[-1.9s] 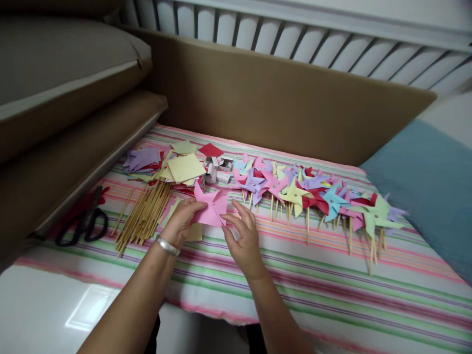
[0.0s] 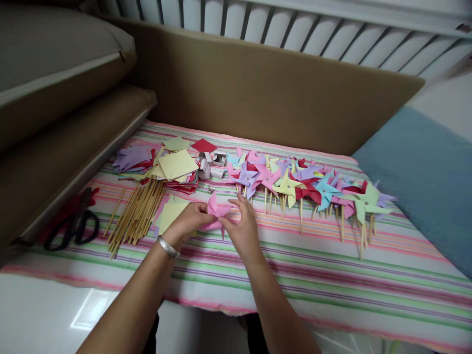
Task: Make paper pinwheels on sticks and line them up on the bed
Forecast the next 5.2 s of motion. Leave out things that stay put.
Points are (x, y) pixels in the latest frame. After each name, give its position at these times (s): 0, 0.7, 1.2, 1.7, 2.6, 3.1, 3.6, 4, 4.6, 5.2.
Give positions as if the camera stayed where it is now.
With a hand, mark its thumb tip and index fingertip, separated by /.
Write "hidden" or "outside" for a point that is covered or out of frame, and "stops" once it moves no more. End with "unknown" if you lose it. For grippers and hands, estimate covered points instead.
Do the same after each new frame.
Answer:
pink paper pinwheel: (218, 213) (227, 224) (226, 215) (208, 206) (205, 205) (208, 208) (218, 212) (217, 212) (218, 214) (217, 210)
left hand: (219, 218)/(214, 219) (223, 226)/(223, 221) (231, 215)/(226, 217) (209, 204)/(206, 203) (205, 204)/(205, 202) (208, 208)/(208, 206) (219, 216)/(217, 213) (220, 217)/(219, 213) (220, 219)/(222, 214) (218, 211)/(217, 208)
right hand: (222, 217)/(227, 202) (227, 227)/(222, 204) (230, 212)/(233, 197) (226, 214)/(229, 199) (219, 222)/(214, 219) (220, 222)/(214, 218) (221, 218)/(221, 220) (223, 218)/(221, 220) (224, 219)/(222, 221) (228, 214)/(228, 209)

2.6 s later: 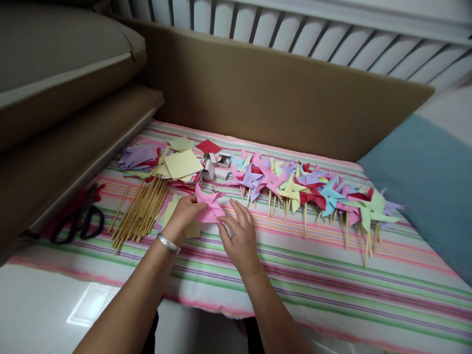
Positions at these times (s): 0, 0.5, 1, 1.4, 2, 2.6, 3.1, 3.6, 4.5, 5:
pink paper pinwheel: (209, 206) (212, 209) (222, 213) (222, 213) (222, 215) (221, 211) (217, 210) (220, 213) (222, 215) (223, 215)
left hand: (210, 205)/(209, 203) (212, 208)/(212, 206) (223, 217)/(221, 214) (224, 218)/(223, 214) (225, 220)/(226, 215) (222, 212)/(221, 209) (221, 210)/(219, 208) (221, 213)/(219, 213) (222, 217)/(218, 215) (222, 217)/(215, 218)
right hand: (223, 223)/(218, 219) (224, 223)/(218, 218) (225, 219)/(225, 221) (227, 219)/(225, 221) (228, 220)/(226, 222) (232, 216)/(232, 211) (224, 223)/(225, 217) (222, 225)/(222, 218) (222, 226)/(223, 226) (220, 225)/(225, 227)

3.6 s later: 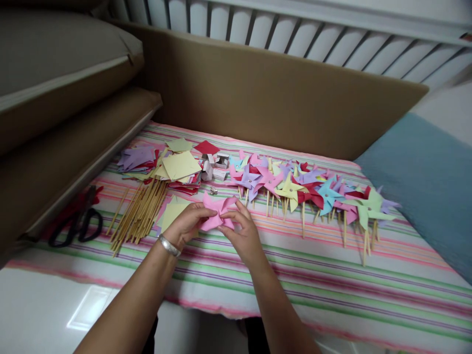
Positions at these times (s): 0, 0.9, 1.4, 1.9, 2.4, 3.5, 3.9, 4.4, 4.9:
pink paper pinwheel: (218, 213) (220, 216) (222, 216) (220, 213) (181, 188) (212, 202) (223, 205) (229, 208) (229, 208)
left hand: (219, 214)/(217, 213) (220, 217)/(216, 216) (220, 218)/(214, 218) (217, 213)/(213, 215) (183, 188)/(181, 186) (213, 204)/(211, 203) (224, 204)/(223, 202) (231, 206)/(230, 204) (234, 209)/(233, 206)
right hand: (220, 225)/(221, 219) (220, 227)/(222, 226) (219, 225)/(224, 227) (224, 223)/(227, 218) (221, 197)/(218, 196) (240, 203)/(238, 205) (248, 211)/(243, 211) (242, 213)/(240, 214) (235, 212)/(232, 213)

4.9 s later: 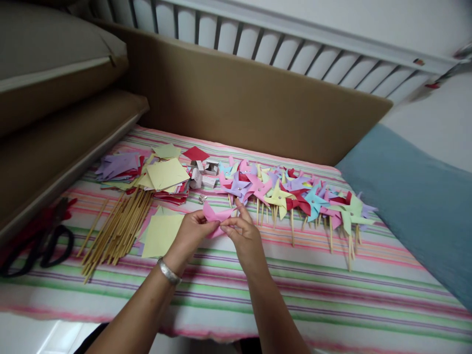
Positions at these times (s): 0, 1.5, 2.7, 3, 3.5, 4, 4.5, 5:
pink paper pinwheel: (218, 220) (218, 226) (212, 226) (213, 227) (211, 224) (214, 229) (219, 236) (237, 246)
left hand: (223, 222)/(222, 218) (221, 228)/(219, 226) (214, 226)/(212, 225) (215, 227)/(212, 226) (213, 224)/(214, 218) (217, 229)/(215, 225) (181, 221)/(180, 216) (112, 197)/(108, 194)
right hand: (224, 225)/(222, 226) (221, 228)/(223, 227) (214, 227)/(217, 226) (214, 227)/(217, 225) (217, 225)/(219, 224) (213, 229)/(218, 228) (222, 231)/(222, 225) (242, 243)/(241, 238)

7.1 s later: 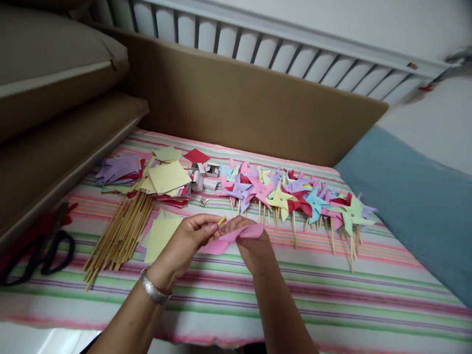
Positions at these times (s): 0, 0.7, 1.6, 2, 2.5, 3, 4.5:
pink paper pinwheel: (231, 239) (247, 248) (235, 253) (239, 252) (234, 252) (230, 252) (203, 204)
wooden stick: (215, 226) (220, 232) (218, 234) (221, 234) (219, 233) (219, 234) (204, 240)
left hand: (220, 225)/(223, 221) (224, 231)/(227, 229) (221, 233)/(227, 232) (222, 234)/(226, 234) (223, 231)/(227, 231) (223, 233)/(225, 233) (202, 210)/(199, 203)
right hand: (235, 237)/(237, 234) (236, 239)/(229, 242) (236, 240)/(229, 242) (235, 239)/(229, 243) (231, 239)/(227, 242) (231, 237)/(229, 242) (196, 251)/(195, 257)

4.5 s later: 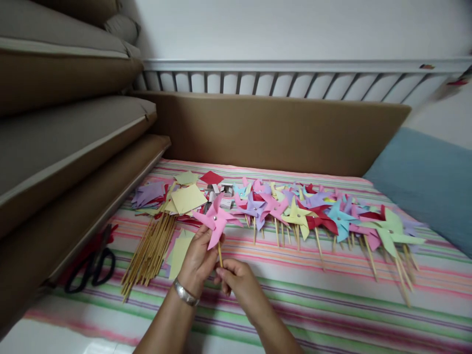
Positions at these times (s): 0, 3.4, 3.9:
pink paper pinwheel: (215, 220) (409, 252) (409, 252)
wooden stick: (220, 254) (396, 283) (396, 283)
small metal pin: (215, 219) hidden (409, 252)
right hand: (215, 268)/(214, 274) outside (234, 286)/(228, 286)

